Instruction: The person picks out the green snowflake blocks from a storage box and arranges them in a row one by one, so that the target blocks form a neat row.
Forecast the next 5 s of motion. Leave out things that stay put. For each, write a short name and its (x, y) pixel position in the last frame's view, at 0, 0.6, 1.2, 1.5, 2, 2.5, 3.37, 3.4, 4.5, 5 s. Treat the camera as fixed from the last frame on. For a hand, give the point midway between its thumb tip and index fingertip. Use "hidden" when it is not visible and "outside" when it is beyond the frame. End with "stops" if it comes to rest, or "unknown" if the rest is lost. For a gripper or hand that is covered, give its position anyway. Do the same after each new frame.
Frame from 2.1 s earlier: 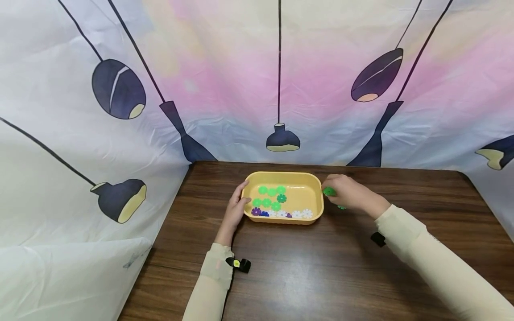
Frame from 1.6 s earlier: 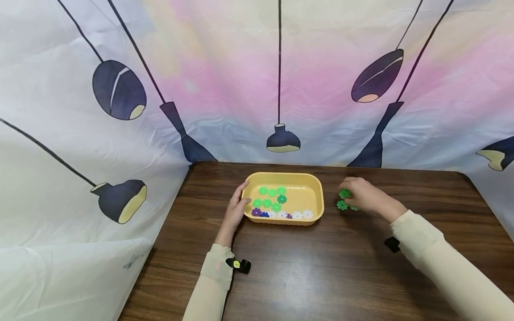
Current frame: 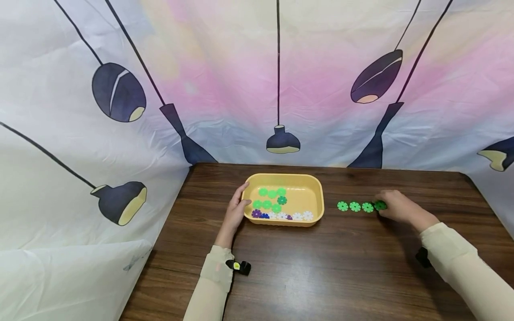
dark green snowflake block: (282, 201) (282, 201) (282, 201) (282, 201) (282, 201) (282, 201) (290, 204) (290, 204) (293, 202) (302, 196)
right hand: (371, 208) (371, 209) (352, 193) (334, 186) (309, 185) (287, 196) (287, 209) (287, 208) (283, 208) (292, 202)

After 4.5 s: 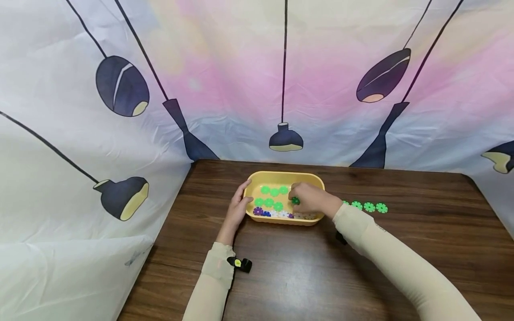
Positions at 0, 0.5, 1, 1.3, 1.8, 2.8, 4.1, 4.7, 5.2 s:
dark green snowflake block: (296, 201) (305, 194) (316, 193) (324, 194) (341, 196) (371, 202) (393, 206) stops
right hand: (285, 206) (294, 200) (304, 198) (313, 197) (330, 201) (360, 204) (384, 209) (383, 196) (356, 186)

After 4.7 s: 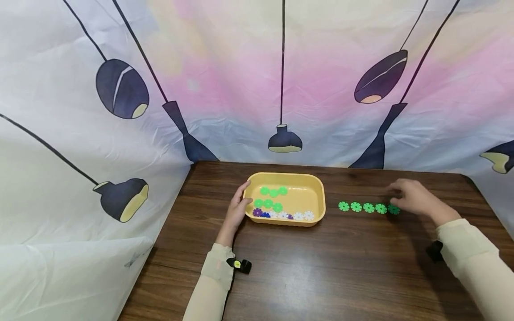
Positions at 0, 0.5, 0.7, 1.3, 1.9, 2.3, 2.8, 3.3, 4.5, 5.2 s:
light green snowflake block: (278, 207) (278, 207) (278, 207) (278, 207) (278, 207) (283, 205) (282, 205) (284, 202) (310, 197) (335, 195)
right hand: (382, 197) (355, 186) (340, 183) (301, 189) (275, 209) (281, 210) (280, 209) (276, 207) (299, 201) (325, 198)

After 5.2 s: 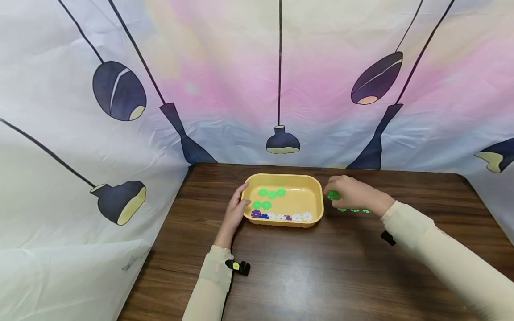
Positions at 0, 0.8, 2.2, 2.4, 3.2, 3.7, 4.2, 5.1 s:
light green snowflake block: (333, 195) (368, 194) (403, 207) stops
right hand: (323, 199) (357, 198) (395, 211) (396, 212) (399, 215) (395, 210) (367, 194) (312, 184)

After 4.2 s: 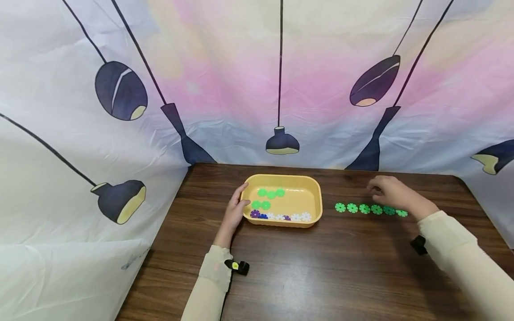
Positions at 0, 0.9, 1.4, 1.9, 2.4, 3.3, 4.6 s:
light green snowflake block: (279, 193) (279, 193) (279, 193) (281, 193) (280, 199) (283, 205) (312, 196)
right hand: (365, 195) (311, 184) (286, 190) (278, 203) (279, 209) (273, 210) (302, 201)

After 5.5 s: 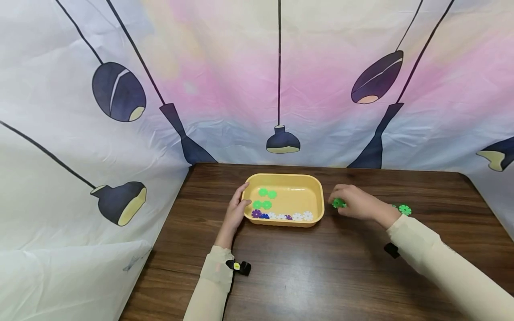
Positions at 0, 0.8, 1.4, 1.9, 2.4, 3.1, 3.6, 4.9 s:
light green snowflake block: (338, 202) (351, 215) (351, 216) (351, 215) (351, 216) (351, 216) (351, 216) hidden
right hand: (327, 208) (340, 219) (341, 219) (342, 218) (338, 205) (335, 206) (337, 209) (283, 193)

